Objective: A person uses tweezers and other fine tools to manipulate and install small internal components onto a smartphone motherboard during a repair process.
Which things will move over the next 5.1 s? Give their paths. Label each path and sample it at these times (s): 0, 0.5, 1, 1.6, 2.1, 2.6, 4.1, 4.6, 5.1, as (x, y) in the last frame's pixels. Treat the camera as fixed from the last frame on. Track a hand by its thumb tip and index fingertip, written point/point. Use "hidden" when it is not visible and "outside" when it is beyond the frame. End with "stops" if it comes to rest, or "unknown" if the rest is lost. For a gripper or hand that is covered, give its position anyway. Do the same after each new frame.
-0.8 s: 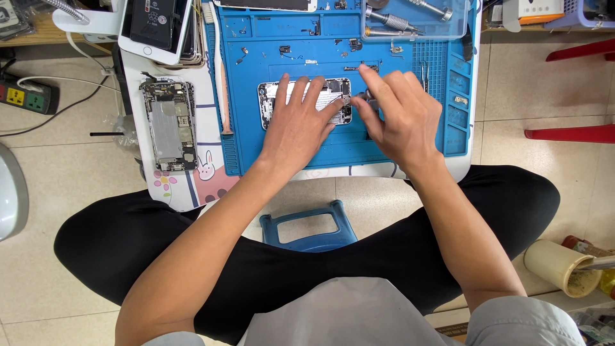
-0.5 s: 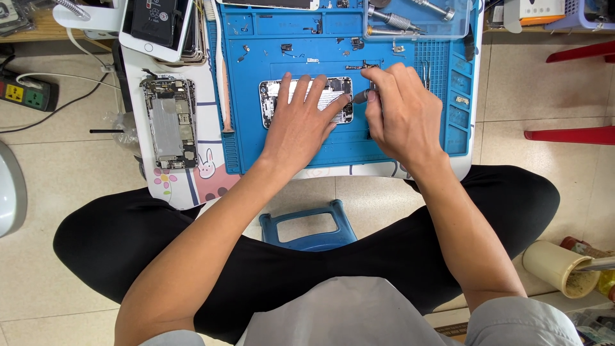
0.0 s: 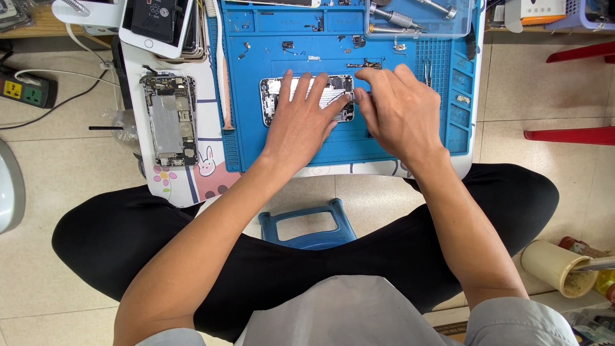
silver precision screwdriver: (365, 95) (361, 98) (368, 94) (369, 95) (370, 95) (379, 92) (420, 9) (421, 13) (422, 13)
metal tweezers: (428, 77) (428, 77) (428, 77) (428, 77) (428, 77) (428, 77) (428, 77) (428, 77) (444, 78)
left hand: (333, 122)/(343, 101) (332, 122)/(340, 102) (335, 123)/(347, 89) (340, 122)/(347, 87) (340, 123)/(344, 82) (339, 113)/(339, 89) (361, 112)/(356, 108) (357, 107)/(352, 103) (351, 102)/(354, 105)
right hand: (360, 89)/(360, 76) (368, 87)/(361, 74) (350, 91)/(361, 70) (359, 94)/(364, 76) (367, 99)/(364, 79) (374, 97)/(376, 73) (416, 8)/(424, 4) (438, 8)/(435, 7) (430, 81)/(437, 87)

